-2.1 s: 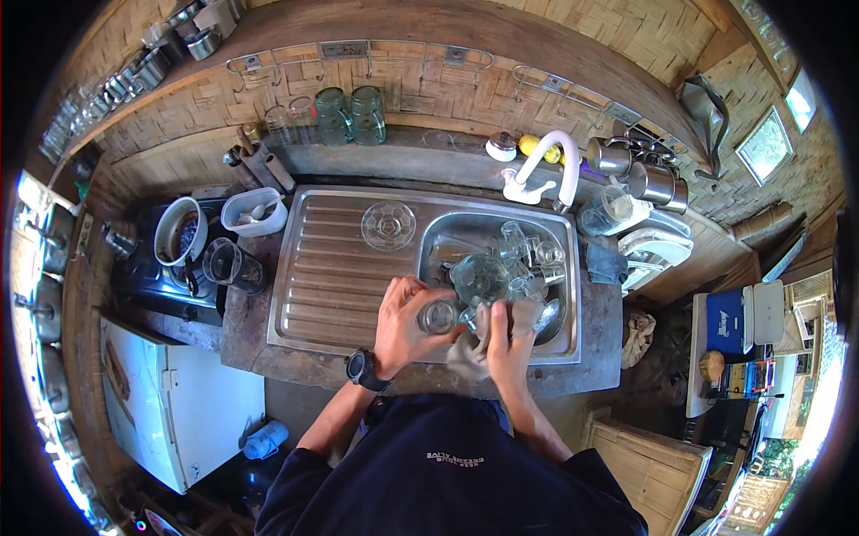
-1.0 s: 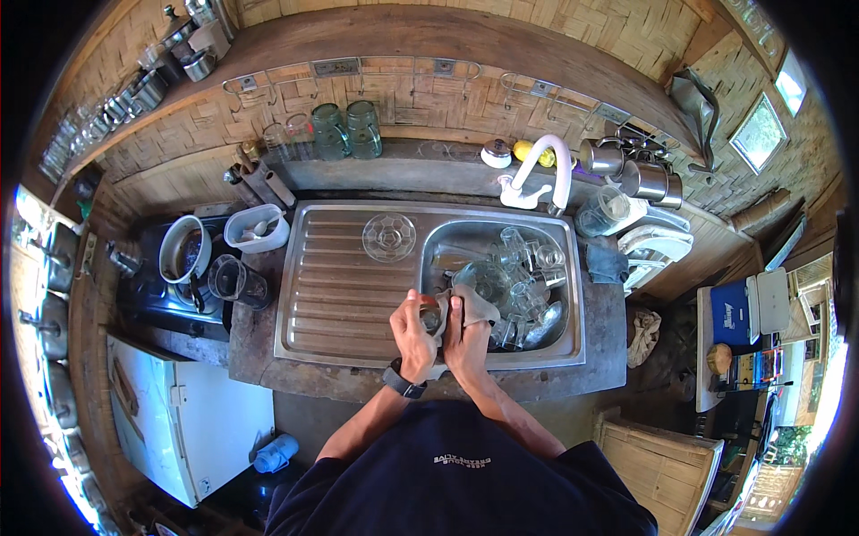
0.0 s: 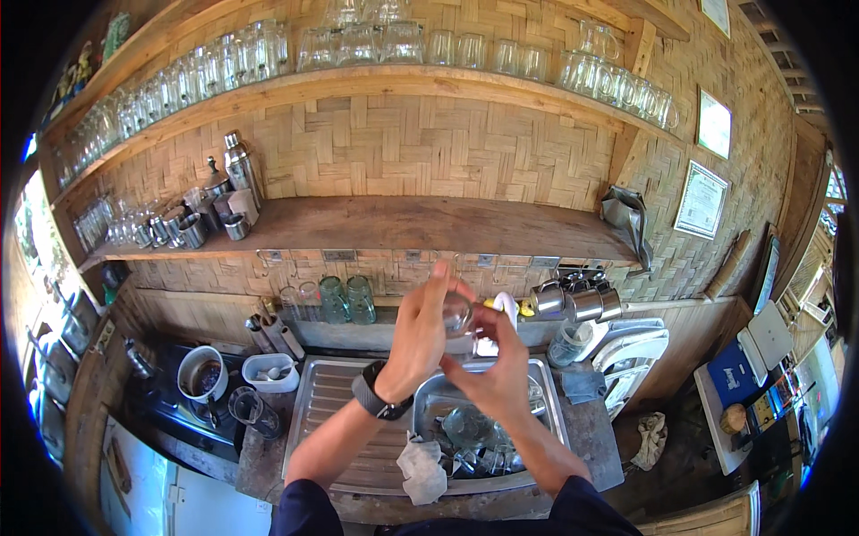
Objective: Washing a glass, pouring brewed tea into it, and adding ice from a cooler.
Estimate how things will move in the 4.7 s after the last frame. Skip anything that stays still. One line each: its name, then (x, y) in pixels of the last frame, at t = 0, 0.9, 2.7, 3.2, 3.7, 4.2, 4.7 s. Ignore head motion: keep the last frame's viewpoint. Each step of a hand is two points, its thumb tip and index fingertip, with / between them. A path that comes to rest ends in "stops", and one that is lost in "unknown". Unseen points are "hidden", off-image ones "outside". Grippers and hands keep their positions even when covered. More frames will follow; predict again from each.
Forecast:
left hand: (438, 267)/(462, 287) outside/(480, 1) outside/(453, 3) outside/(455, 8) (465, 6)/(452, 18) (460, 7)/(450, 20) (452, 8)/(448, 19)
right hand: (440, 360)/(469, 316) (477, 16)/(481, 19) (456, 19)/(484, 12) (459, 24)/(480, 15) (459, 30)/(479, 23) (463, 31)/(478, 30) (468, 32)/(474, 30)

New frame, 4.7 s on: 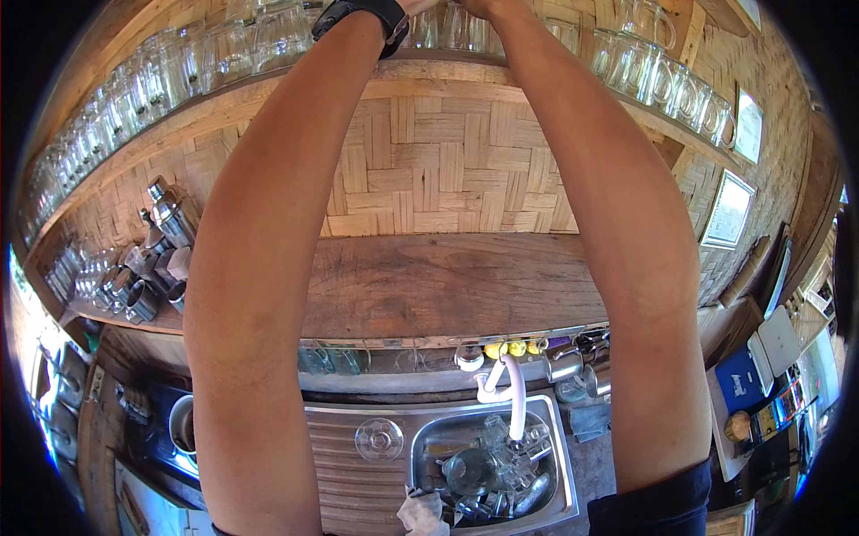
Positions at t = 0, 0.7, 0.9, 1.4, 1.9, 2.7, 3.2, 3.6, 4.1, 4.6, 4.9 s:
left hand: outside outside (493, 16)/(499, 13) (488, 29)/(488, 23) (501, 35)/(505, 23) (516, 44)/(508, 34) (573, 41)/(556, 25) (414, 527)/(409, 502) outside outside outside
right hand: outside outside (507, 3)/(543, 1) (514, 14)/(537, 6) (542, 4)/outside (549, 34)/(570, 29) (562, 15)/outside (428, 485)/(414, 478) outside outside outside

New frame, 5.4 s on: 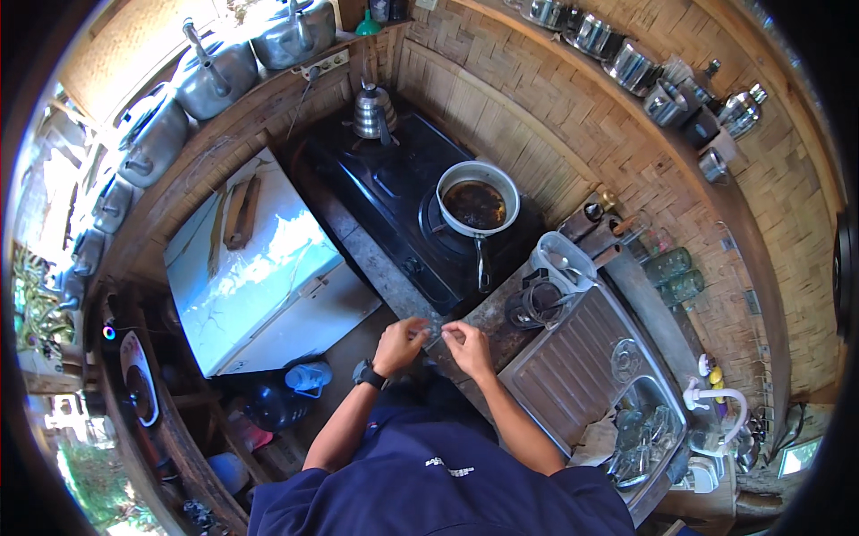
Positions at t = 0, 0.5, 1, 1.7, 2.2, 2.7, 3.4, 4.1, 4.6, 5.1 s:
steel saucepan with black handle: (478, 200) (478, 200) (478, 200) (483, 200) (520, 209) (619, 275) (616, 311) (615, 306) stops
left hand: (427, 333)/(425, 321) (408, 279)/(394, 281) (411, 282)/(405, 272) (469, 288)/(473, 258) (486, 326)/(502, 290) (511, 366)/(527, 343) (514, 328)/(524, 293) (523, 323)/(535, 275) stops
right hand: (444, 333)/(444, 328) (430, 293)/(431, 288) (435, 268)/(437, 265) (481, 255)/(474, 270) (510, 294)/(501, 315) (578, 374)/(564, 377) (563, 401)/(550, 410) (561, 396)/(558, 402) (562, 394)/(560, 401) (555, 394)/(561, 397)

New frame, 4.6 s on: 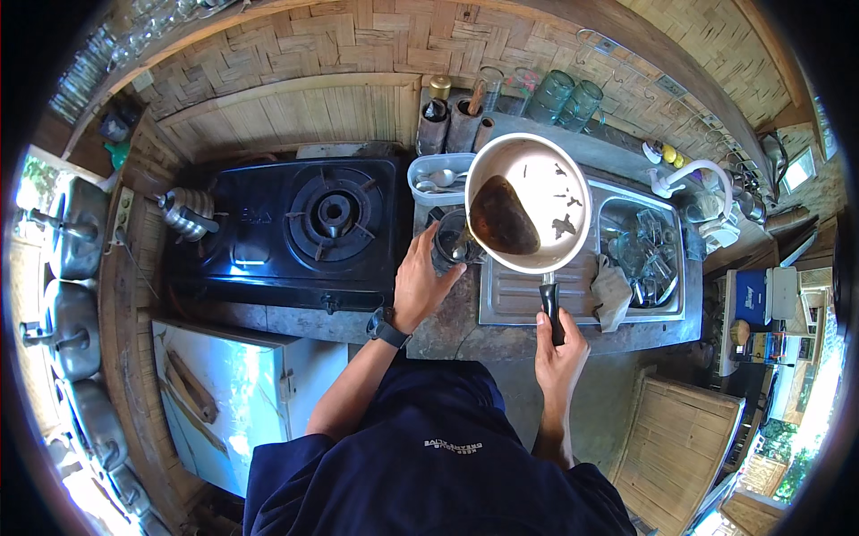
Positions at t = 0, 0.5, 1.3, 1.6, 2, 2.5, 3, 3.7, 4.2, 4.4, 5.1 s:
steel saucepan with black handle: (528, 204) (523, 206) (506, 209) (500, 212) (530, 201) (356, 172) (327, 197) stops
long metal spoon: hidden hidden hidden hidden hidden hidden hidden (448, 236) (467, 242) (469, 245) (408, 199)
left hand: (460, 268)/(434, 223) (460, 268)/(433, 224) (460, 268)/(434, 224) (461, 268)/(433, 223) (443, 283)/(415, 239) (399, 299)/(369, 266) (380, 308)/(352, 282) (437, 274)/(417, 228) (456, 269)/(437, 213) (457, 268)/(438, 213) (415, 279)/(376, 229)
right hand: (544, 314)/(548, 319) (538, 317)/(546, 313) (529, 321)/(540, 307) (527, 320)/(537, 308) (539, 308)/(534, 305) (430, 264)/(419, 276) (364, 253)/(365, 266) (458, 221)/(452, 207) (473, 237)/(474, 233) (485, 249)/(486, 244) (475, 222)/(480, 216)

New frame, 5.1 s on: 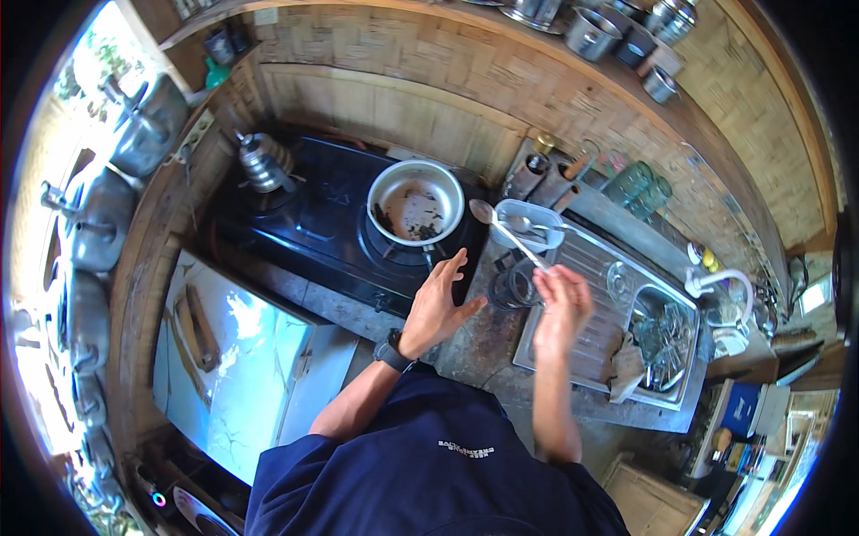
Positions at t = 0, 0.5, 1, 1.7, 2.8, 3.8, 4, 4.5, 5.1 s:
long metal spoon: (507, 233) (419, 232) stops
black French press lid with plunger: hidden hidden hidden hidden hidden outside outside (292, 477) (501, 335)
left hand: (482, 304)/(462, 249) (418, 309)/(394, 269) (415, 327)/(397, 292) (398, 383)/(379, 365) outside outside outside (312, 497)/(286, 483) (491, 353)/(471, 322)
right hand: (552, 271)/(557, 267) (446, 240)/(451, 237) (458, 281)/(463, 278) (401, 360)/(401, 355) outside outside outside (306, 469)/(302, 469) (511, 344)/(517, 339)

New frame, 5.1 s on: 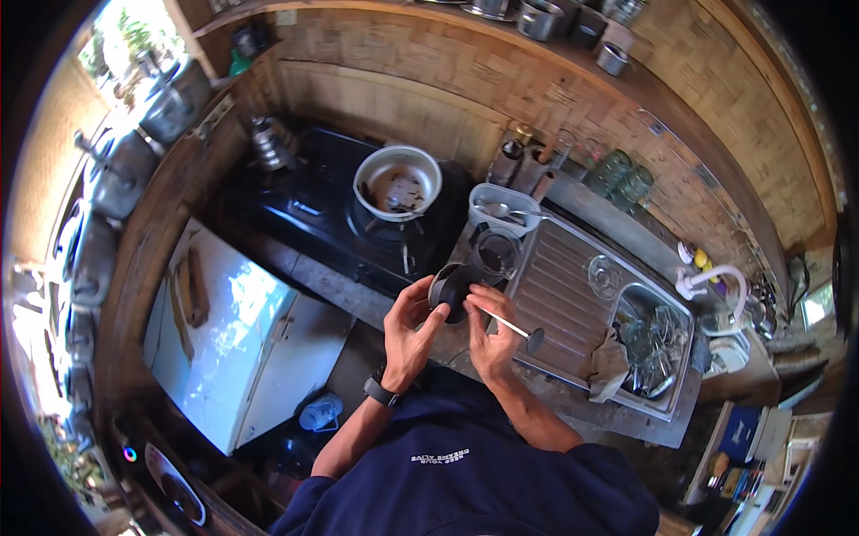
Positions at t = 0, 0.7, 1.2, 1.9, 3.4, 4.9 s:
glass French press jug with black frame: (494, 252) (495, 260) (488, 269) (485, 286) (485, 294) (487, 297)
black French press lid with plunger: (458, 292) (547, 255) (549, 260) (508, 282) (495, 275) (496, 282)
left hand: (446, 308)/(431, 279) (479, 239)/(494, 228) (467, 267)/(474, 245) (471, 295)/(461, 277) (491, 292)/(492, 274) (489, 294)/(493, 268)
right hand: (467, 303)/(472, 296) (559, 258)/(559, 255) (564, 266)/(565, 261) (516, 288)/(518, 285) (507, 271)/(512, 266) (510, 308)/(496, 321)

